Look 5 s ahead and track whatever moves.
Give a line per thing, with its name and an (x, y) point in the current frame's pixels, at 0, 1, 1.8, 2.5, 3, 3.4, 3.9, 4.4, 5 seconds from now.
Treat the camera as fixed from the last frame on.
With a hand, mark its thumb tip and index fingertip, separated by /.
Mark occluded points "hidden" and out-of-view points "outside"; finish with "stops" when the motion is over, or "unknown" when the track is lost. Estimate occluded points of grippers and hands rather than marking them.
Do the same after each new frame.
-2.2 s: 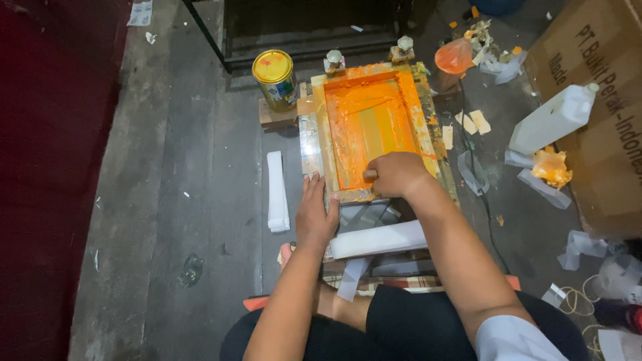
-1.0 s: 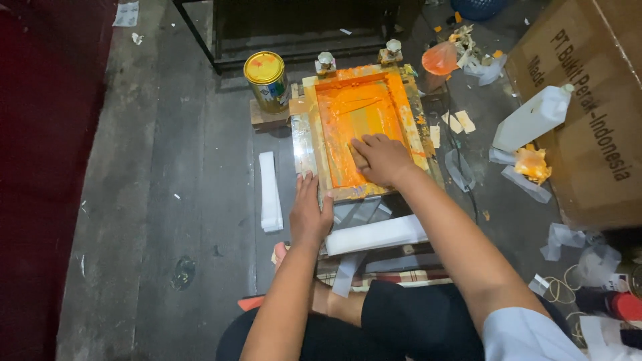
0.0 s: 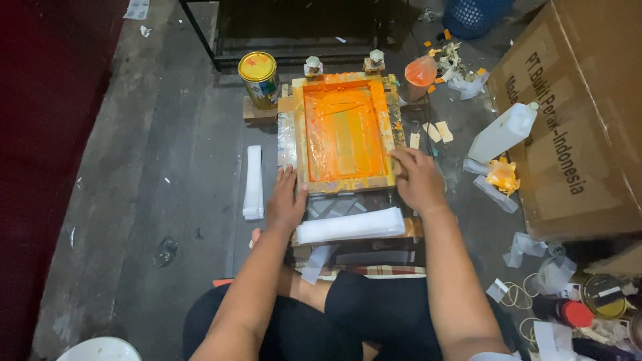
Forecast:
wooden screen-printing frame with orange ink: (344, 132) (342, 126) (345, 111) (342, 122) (341, 124) stops
wooden squeegee: (398, 164) (411, 163) (425, 148) (410, 162) (388, 169) (401, 177) stops
translucent white strip: hidden (345, 190) (350, 168) (337, 210) (339, 207) (333, 195) (340, 192) (339, 196) (333, 199)
left hand: (307, 184)/(297, 171) (277, 177)/(288, 166) (349, 196)/(355, 185) (308, 225)/(314, 214) (297, 226)/(291, 213) (295, 218)/(287, 208) (314, 221)/(306, 206) (308, 225)/(301, 211) (305, 224)/(297, 210)
right hand: (401, 178)/(392, 154) (392, 179)/(403, 146) (396, 147)/(425, 121) (391, 172)/(399, 140) (379, 178)/(377, 151) (350, 205)/(348, 159) (313, 211)/(320, 218) (350, 175)/(343, 166) (372, 158)/(363, 148)

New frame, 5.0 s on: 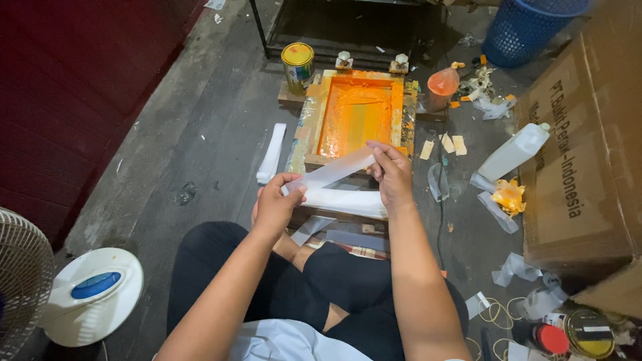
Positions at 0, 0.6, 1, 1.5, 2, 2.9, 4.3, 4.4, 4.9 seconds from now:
translucent white strip: (332, 171) (332, 168) (339, 167) (344, 165) (353, 170) (319, 188) (254, 149) stops
left hand: (303, 190)/(300, 179) (292, 191)/(294, 185) (292, 195)/(300, 178) (299, 188)/(297, 173) (309, 193)/(306, 177) (279, 208)/(278, 190) (246, 180)/(250, 173) (245, 179)/(249, 173) (248, 178)/(246, 169)
right hand: (377, 149)/(372, 140) (380, 153)/(376, 145) (389, 150)/(384, 147) (375, 151)/(373, 137) (313, 183)/(310, 163) (358, 169)/(356, 164) (265, 125)/(261, 126) (265, 127)/(262, 128) (261, 140)/(261, 127)

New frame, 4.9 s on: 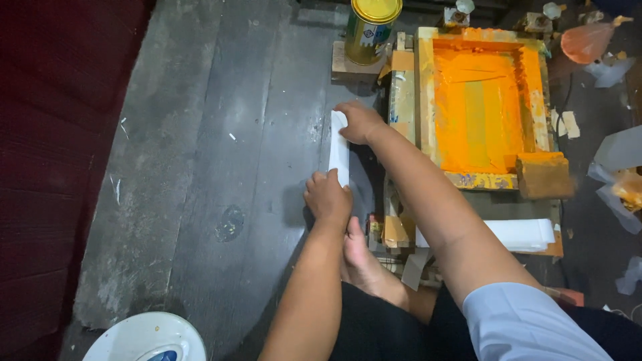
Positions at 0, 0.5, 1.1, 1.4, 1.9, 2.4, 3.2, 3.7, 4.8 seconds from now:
left hand: (344, 187)/(334, 173) (367, 192)/(352, 176) (367, 192)/(353, 177) (367, 192)/(352, 174) (381, 185)/(355, 153) (440, 226)/(427, 186) (436, 244)/(430, 215) (438, 240)/(432, 214) (426, 237)/(430, 217)
right hand: (341, 129)/(335, 109) (334, 140)/(331, 118) (332, 143)/(330, 120) (330, 125)/(326, 100) (412, 167)/(415, 131) (565, 212)/(598, 189) (497, 237)/(493, 214) stops

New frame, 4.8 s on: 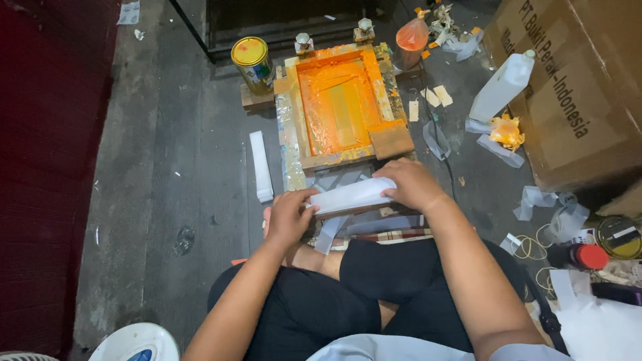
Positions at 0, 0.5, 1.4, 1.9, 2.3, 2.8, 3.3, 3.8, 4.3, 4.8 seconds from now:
translucent white strip: (350, 194) (353, 195) (347, 190) (344, 181) (342, 169) (347, 176) (359, 179) (360, 182) (364, 181) (365, 186)
left hand: (317, 211)/(315, 193) (316, 201)/(316, 194) (304, 194)/(304, 190) (297, 182)/(297, 182) (314, 161)/(299, 141) (339, 218)/(335, 212) (337, 223)/(338, 218) (339, 225)/(338, 222) (352, 224)/(344, 222) (339, 221)/(340, 209)
right hand: (385, 194)/(377, 178) (381, 190)/(377, 179) (381, 197)/(376, 177) (376, 190)/(371, 169) (352, 195)/(352, 188) (341, 200)/(342, 193) (368, 171)/(370, 168) (382, 154)/(386, 154) (389, 150)/(388, 141) (393, 146)/(392, 131)

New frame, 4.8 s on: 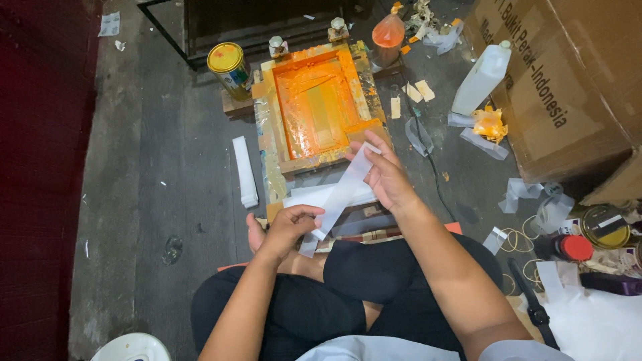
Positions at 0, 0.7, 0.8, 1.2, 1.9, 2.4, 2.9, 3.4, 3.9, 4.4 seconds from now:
translucent white strip: (344, 190) (337, 178) (337, 177) (334, 176) (337, 179) (341, 184) (346, 188) stops
left hand: (319, 226)/(320, 213) (314, 219)/(314, 204) (314, 218)/(314, 204) (313, 215)/(312, 200) (317, 220)/(316, 204) (320, 223)/(320, 207) stops
right hand: (368, 148)/(368, 133) (345, 168)/(340, 168) (337, 176)/(334, 173) (320, 207)/(321, 197) (329, 199)/(323, 177) (343, 178)/(340, 161) (362, 158)/(360, 151) (370, 152)/(368, 148) (371, 148)/(371, 145) (367, 152)/(369, 145)

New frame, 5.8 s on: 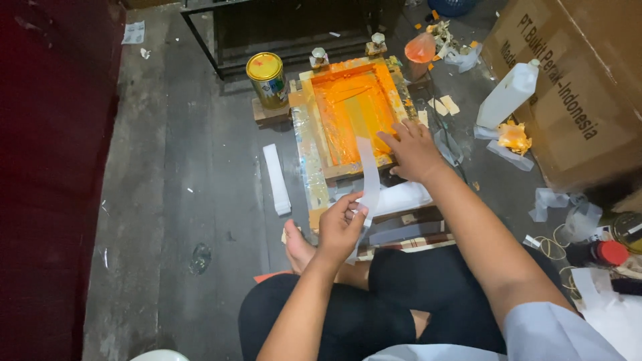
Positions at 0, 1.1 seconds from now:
translucent white strip: (370, 178) (378, 198)
left hand: (364, 213)/(363, 196) (361, 226)/(361, 209)
right hand: (394, 172)/(380, 135) (404, 153)/(401, 128)

